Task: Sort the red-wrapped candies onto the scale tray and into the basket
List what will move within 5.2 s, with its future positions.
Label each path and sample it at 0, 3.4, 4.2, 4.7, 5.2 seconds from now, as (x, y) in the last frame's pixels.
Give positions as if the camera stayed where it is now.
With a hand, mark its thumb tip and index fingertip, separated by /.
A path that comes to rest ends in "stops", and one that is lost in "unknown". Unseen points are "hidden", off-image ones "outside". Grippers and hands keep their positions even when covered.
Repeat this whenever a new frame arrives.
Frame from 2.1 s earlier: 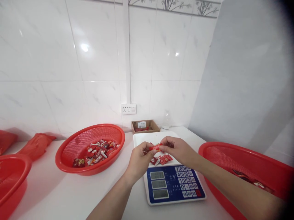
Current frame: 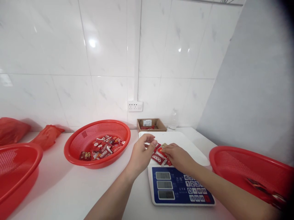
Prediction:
large maroon packet with white patch: hidden hidden (185, 165) (143, 131) (143, 129)
small red square candy: hidden hidden hidden (180, 140) (162, 137)
left hand: (156, 140)/(156, 139) (169, 147)/(167, 147) (193, 168)/(190, 163) (144, 131)/(144, 132) (141, 129)/(143, 131)

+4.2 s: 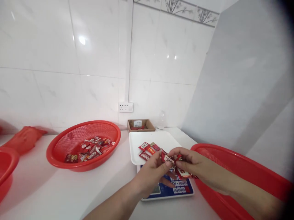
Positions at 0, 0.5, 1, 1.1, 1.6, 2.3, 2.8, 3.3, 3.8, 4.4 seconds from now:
large maroon packet with white patch: (167, 160) (132, 131) (132, 129) (131, 129) (133, 130) (134, 130) (137, 132) (139, 139) (132, 144) (134, 146)
small red square candy: hidden (165, 139) (150, 137) (149, 138) (150, 139) hidden hidden hidden hidden hidden
left hand: (173, 161)/(172, 158) (132, 131)/(133, 131) (130, 128)/(131, 130) (129, 129)/(131, 130) (130, 129)/(133, 131) (131, 130)/(134, 131) (135, 131)/(137, 133) (140, 143)/(140, 132) (131, 147)/(130, 145) (133, 148)/(131, 149)
right hand: (174, 161)/(169, 158) (163, 138)/(165, 140) (150, 135)/(151, 136) (149, 135)/(150, 137) (148, 140)/(148, 138) (145, 140)/(144, 139) (145, 127)/(144, 131) (142, 136)/(142, 137) (144, 138)/(143, 138) (145, 141)/(144, 142)

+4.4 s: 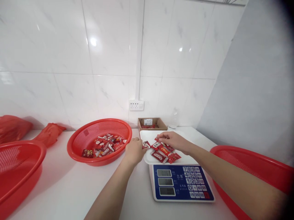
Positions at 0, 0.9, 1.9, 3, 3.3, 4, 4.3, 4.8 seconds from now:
small red and white candy: hidden hidden (151, 134) (151, 134) (149, 139) (151, 141) stops
left hand: (146, 147)/(143, 147) (147, 147)/(145, 145) (151, 132)/(150, 135) (140, 127)/(138, 124) (140, 128)/(139, 125) (144, 129)/(143, 126) (143, 128)/(143, 126) (148, 131)/(147, 128)
right hand: (159, 140)/(157, 141) (158, 145)/(154, 146) (153, 136)/(148, 130) (153, 136)/(153, 135) (150, 138)/(151, 140) (154, 139)/(153, 141) (162, 138)/(161, 139) (175, 155)/(171, 153)

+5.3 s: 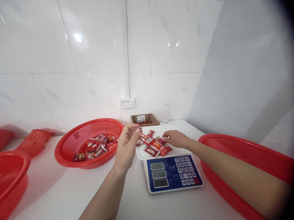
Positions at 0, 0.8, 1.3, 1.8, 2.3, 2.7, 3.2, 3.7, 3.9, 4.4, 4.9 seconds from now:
red candy with yellow lettering: (157, 145) (157, 145) (158, 146) (160, 142) (163, 141) (166, 140) (170, 139) stops
maroon candy with gold end: (161, 141) (176, 136) hidden hidden hidden (177, 137) stops
red candy with white rectangular label: (149, 141) (149, 141) (149, 141) (149, 141) (149, 141) (149, 141) (149, 141) (149, 141) (149, 141) (154, 138) (179, 144)
small red and white candy: (143, 137) (143, 137) (143, 137) (143, 137) (143, 137) (145, 138) (162, 124) (167, 128) (167, 129) (168, 130) (169, 131)
right hand: (163, 139)/(163, 139) (177, 136)/(176, 136) (157, 143)/(160, 144) (162, 143)/(163, 142) (161, 138)/(160, 137) (142, 137)/(147, 138) (161, 127)/(164, 130) (164, 128)/(164, 128) (155, 137)/(149, 136) (158, 141)/(154, 139) (177, 141)/(175, 140)

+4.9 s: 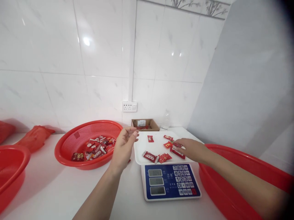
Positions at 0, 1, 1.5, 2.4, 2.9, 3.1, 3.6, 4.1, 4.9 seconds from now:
red candy with yellow lettering: (168, 145) (168, 145) (168, 145) (168, 145) (168, 145) (168, 145) hidden hidden (157, 145)
dark red candy with white oval letters: (150, 156) (150, 156) (150, 156) (157, 130) hidden hidden hidden hidden hidden
bright red candy packet: (164, 158) (164, 158) (164, 158) (164, 158) (163, 152) (162, 150) hidden hidden hidden
large maroon packet with white patch: hidden hidden (171, 140) (199, 135) (214, 137) (241, 138) (256, 139) (263, 141) (270, 142)
maroon candy with gold end: (177, 145) (177, 145) (177, 145) (177, 145) (177, 145) (177, 145) (179, 145) (174, 144) (165, 144)
red candy with white rectangular label: (178, 152) (189, 152) (189, 152) (189, 152) (189, 152) (189, 152) (187, 153) (171, 151) (164, 149)
left hand: (136, 132)/(136, 130) (125, 165)/(129, 161) (154, 136)/(157, 138) (162, 135)/(159, 128) (179, 157)/(173, 141) (170, 155)/(161, 137) (189, 149)/(179, 137) (173, 146)/(167, 142) (161, 150)/(156, 141)
right hand: (177, 148)/(175, 147) (182, 134)/(176, 133) (168, 140)/(163, 132) (189, 127)/(185, 129) (208, 129)/(211, 131) (234, 131)/(235, 131) (252, 132)/(251, 133) (254, 132)/(255, 133) (254, 130)/(253, 132)

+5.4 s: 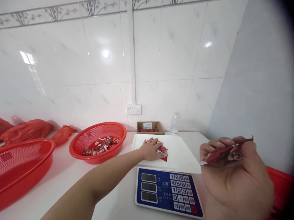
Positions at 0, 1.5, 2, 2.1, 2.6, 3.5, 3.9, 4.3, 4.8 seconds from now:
large maroon packet with white patch: (227, 152) (219, 154) (212, 153) (210, 152) (197, 147) (205, 150) (206, 151) (210, 151) (211, 152)
red candy with white rectangular label: (162, 155) (158, 155) (158, 155) (158, 155) (158, 155) (158, 155) (158, 155) (155, 156) hidden
left hand: (168, 155)/(163, 143) (114, 135)/(112, 131) (152, 148)/(150, 143) (151, 148)/(151, 143) (120, 132)/(119, 128) (132, 135)/(132, 131) (142, 146)/(149, 144) (151, 156)/(157, 153) (118, 133)/(117, 130)
right hand: (244, 139)/(241, 140) (235, 140)/(230, 140) (224, 139)/(220, 140) (221, 138)/(217, 138) (207, 134)/(204, 135) (216, 137)/(212, 138) (217, 138)/(214, 139) (220, 138)/(217, 138) (221, 139)/(219, 139)

